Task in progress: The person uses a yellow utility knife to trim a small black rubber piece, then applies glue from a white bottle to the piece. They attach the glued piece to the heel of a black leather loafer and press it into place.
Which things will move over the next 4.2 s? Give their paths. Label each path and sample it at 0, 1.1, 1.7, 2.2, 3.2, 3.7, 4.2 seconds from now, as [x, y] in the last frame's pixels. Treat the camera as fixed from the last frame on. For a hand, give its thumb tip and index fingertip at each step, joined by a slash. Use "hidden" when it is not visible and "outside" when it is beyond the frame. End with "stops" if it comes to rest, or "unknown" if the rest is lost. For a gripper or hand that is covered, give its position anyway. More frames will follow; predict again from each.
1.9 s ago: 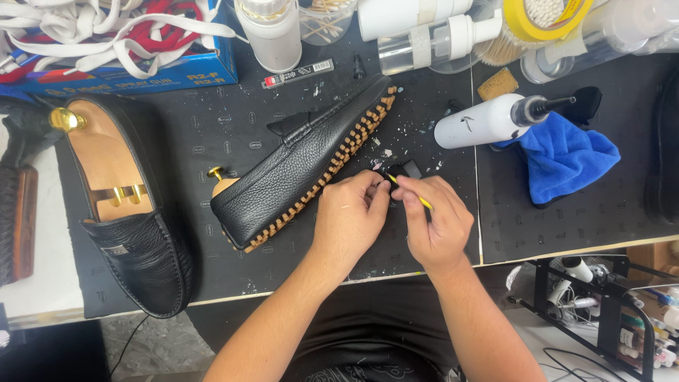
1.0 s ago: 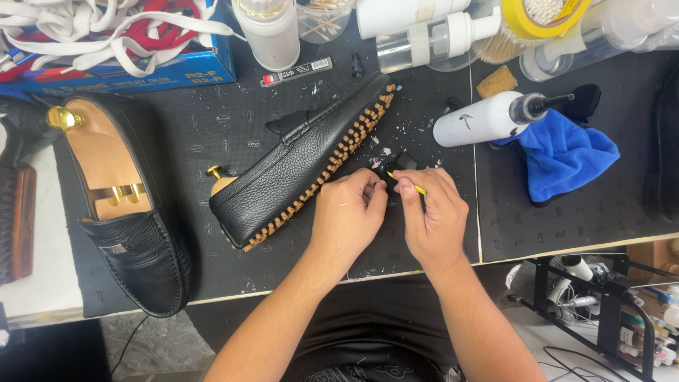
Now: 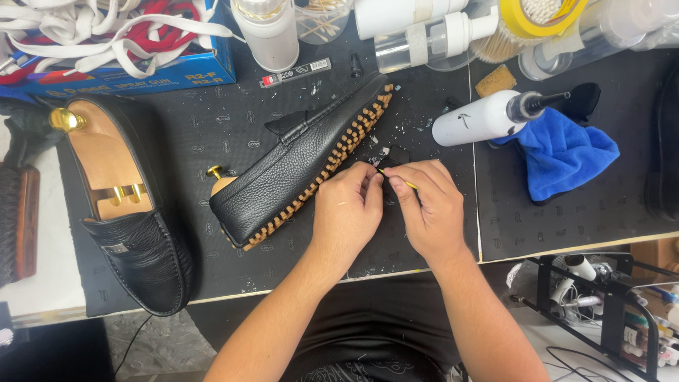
yellow utility knife: [401, 180] [409, 181] [417, 180] [456, 189] [456, 177] [457, 179] [459, 172]
small black sponge-like piece: [392, 170] [389, 172] [395, 167] [396, 168] [389, 146] stops
left hand: [377, 176]/[376, 178] [373, 176]/[372, 179] [359, 183]/[355, 187] [388, 208]/[390, 189] [393, 198]/[394, 184] unknown
right hand: [393, 179]/[391, 174] [406, 176]/[402, 176] [412, 174]/[407, 176] [468, 186]/[451, 179] [459, 175]/[451, 170] [459, 175]/[451, 170] [460, 171]/[454, 166]

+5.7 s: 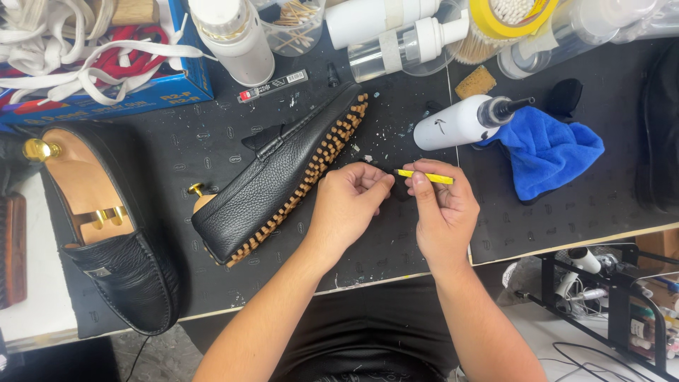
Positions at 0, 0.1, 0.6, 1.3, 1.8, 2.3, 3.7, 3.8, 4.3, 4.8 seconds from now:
yellow utility knife: [423, 176] [423, 175] [421, 176] [423, 184] [428, 192] [437, 188] [494, 165] [497, 165] [504, 180] [504, 180]
small black sponge-like piece: [394, 180] [394, 181] [397, 183] [400, 186] [401, 186] [405, 178] [405, 178] [405, 178] [406, 176] [364, 195]
white bottle with black nozzle: [463, 122] [463, 122] [463, 122] [463, 122] [463, 122] [463, 122] [463, 122] [463, 122] [465, 121] [441, 159]
left hand: [390, 179]/[388, 185] [390, 177]/[390, 183] [393, 177]/[389, 185] [391, 178]/[388, 187] [387, 178]/[383, 185] [365, 195]/[362, 182] outside outside [404, 215]/[428, 179] [371, 216]/[358, 179]
right hand: [417, 177]/[419, 165] [416, 177]/[418, 165] [415, 176]/[413, 165] [416, 180]/[415, 174] [422, 187]/[417, 184] [435, 188]/[435, 176] [481, 200]/[503, 169] [481, 198]/[507, 169] [446, 156]/[499, 107] [427, 173]/[454, 131]

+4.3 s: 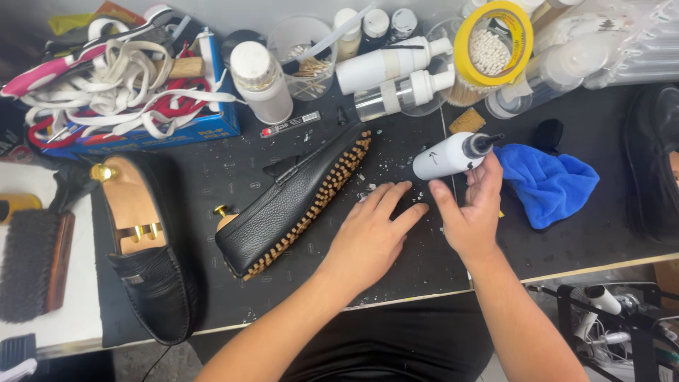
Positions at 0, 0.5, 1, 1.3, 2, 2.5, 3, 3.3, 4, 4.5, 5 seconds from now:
small black sponge-like piece: [402, 202] [366, 219] [362, 221] [369, 221] stops
white bottle with black nozzle: [451, 155] [429, 186] [441, 189] [437, 186] [439, 187] [440, 188] [445, 183] [449, 183] [447, 192] [457, 174] [453, 152]
left hand: [399, 234]/[418, 202] [370, 235]/[359, 202] [362, 238]/[354, 208] [363, 239]/[342, 217] [361, 237]/[340, 224] [360, 236]/[340, 225] [359, 236]/[339, 226] [358, 235]/[338, 227] [360, 235]/[339, 227] stops
right hand: [436, 185]/[479, 144] [419, 198]/[440, 163] [450, 197]/[429, 180] [442, 193]/[418, 186] [440, 194]/[418, 190] [439, 196]/[419, 191] [443, 188]/[425, 186] [445, 187]/[429, 184] [445, 195]/[431, 193] [445, 185]/[468, 160] [430, 169]/[473, 143]

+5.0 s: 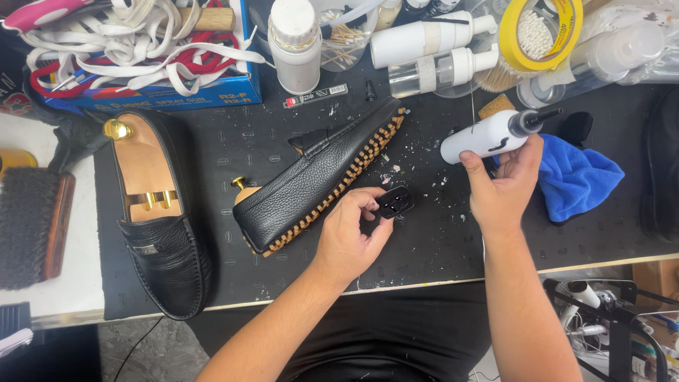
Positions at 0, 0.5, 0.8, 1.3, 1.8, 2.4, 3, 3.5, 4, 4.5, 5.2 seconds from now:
small black sponge-like piece: [395, 202] [419, 216] [405, 213] [374, 202] [326, 231] [374, 184] [412, 151] [369, 181] [437, 138] [448, 137] [404, 131]
black leather loafer with shoe tree: [318, 178] [318, 178] [318, 178] [314, 184] [328, 197] [325, 197] [328, 195] [328, 191] [330, 191] [331, 191] [337, 199]
left hand: [390, 218]/[372, 204] [409, 235]/[385, 212] [351, 247]/[305, 218] [300, 245]/[230, 195] [323, 252]/[269, 207] [318, 253]/[259, 208] [308, 248]/[250, 196] [308, 244]/[257, 195] [303, 237]/[255, 191] [304, 237]/[255, 192] [310, 244]/[266, 207]
right hand: [463, 153]/[509, 129] [434, 228]/[435, 207] [414, 221]/[418, 203] [387, 210]/[393, 186] [343, 231]/[338, 221] [387, 186]/[390, 174] [425, 152]/[421, 145] [393, 178]/[388, 166] [450, 145]/[441, 134] [451, 153]/[448, 135] [419, 134]/[404, 115]

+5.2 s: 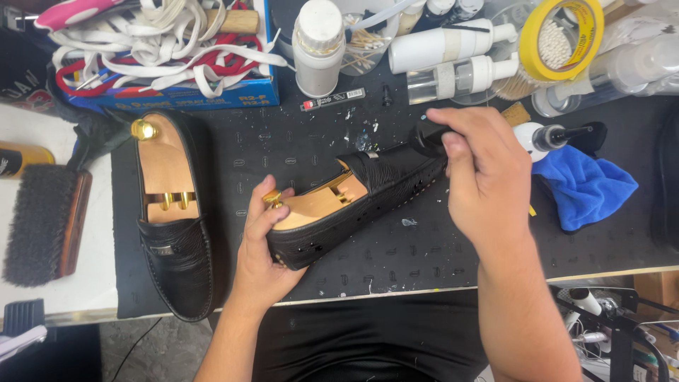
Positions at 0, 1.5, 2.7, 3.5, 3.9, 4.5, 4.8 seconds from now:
small black sponge-like piece: [429, 136] [395, 200] [397, 189] [328, 229] [354, 210] [298, 273] [301, 274]
black leather loafer with shoe tree: [355, 202] [350, 195] [348, 204] [339, 195] [334, 204] [325, 209] [329, 211]
left hand: [326, 246]/[285, 207] [324, 248]/[281, 198] [321, 253]/[277, 210] [325, 257]/[265, 199] [334, 263]/[233, 199] [329, 270]/[250, 188] [334, 270]/[262, 186]
right hand: [444, 139]/[430, 119] [397, 188]/[409, 171] [429, 196]/[414, 175] [343, 229]/[346, 209] [338, 217]/[343, 198] [313, 267]/[299, 250] [318, 266]/[302, 250]

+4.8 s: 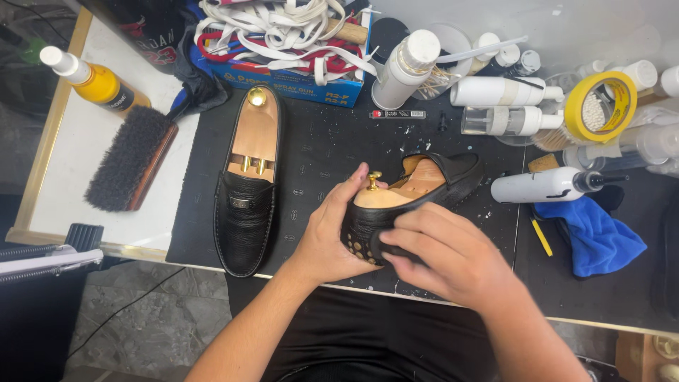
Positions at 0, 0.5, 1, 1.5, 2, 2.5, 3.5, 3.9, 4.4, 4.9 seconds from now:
small black sponge-like piece: [384, 245] [425, 208] [395, 233] [376, 255] [389, 250] [430, 211] [457, 194] [413, 210] [370, 225] [394, 221]
black leather loafer with shoe tree: [408, 201] [408, 200] [417, 194] [422, 193] [419, 197] [411, 196] stops
left hand: [396, 256]/[362, 166] [397, 252]/[353, 157] [404, 254]/[359, 163] [404, 252]/[360, 163] [402, 253]/[350, 160] [394, 252]/[344, 162] [385, 252]/[344, 180] [385, 254]/[343, 180] [383, 255]/[343, 183] [384, 256]/[345, 186]
right hand: [395, 243]/[395, 222] [414, 226]/[423, 209] [394, 233]/[407, 215] [389, 256]/[402, 241] [405, 246]/[404, 233] [440, 217]/[436, 207] [451, 195]/[463, 188] [415, 217]/[419, 202] [376, 235]/[387, 217] [389, 227]/[402, 214]

